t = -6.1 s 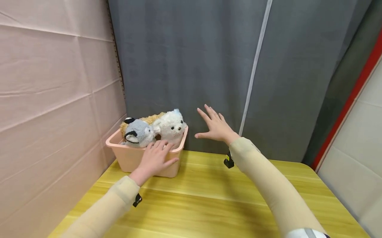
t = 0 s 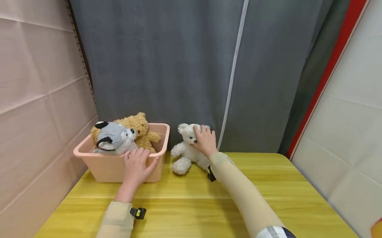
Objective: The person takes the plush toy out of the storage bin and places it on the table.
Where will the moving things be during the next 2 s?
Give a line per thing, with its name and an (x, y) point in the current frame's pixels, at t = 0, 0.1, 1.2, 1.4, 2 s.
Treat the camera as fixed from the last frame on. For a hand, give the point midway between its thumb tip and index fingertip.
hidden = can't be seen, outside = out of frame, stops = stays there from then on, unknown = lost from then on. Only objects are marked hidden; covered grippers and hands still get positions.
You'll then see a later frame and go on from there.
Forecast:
right hand: (191, 136) (191, 136) (193, 114) (182, 116) (146, 126)

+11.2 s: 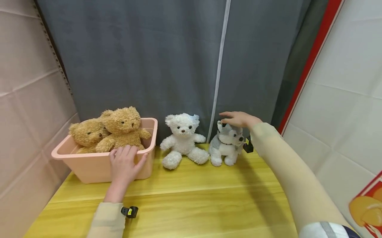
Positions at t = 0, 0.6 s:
right hand: (221, 118) (194, 106)

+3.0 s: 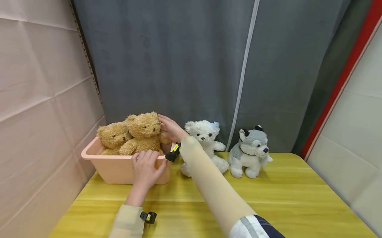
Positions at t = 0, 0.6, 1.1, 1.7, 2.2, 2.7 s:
right hand: (156, 116) (154, 119) (151, 127) (151, 126) (150, 120) (139, 123)

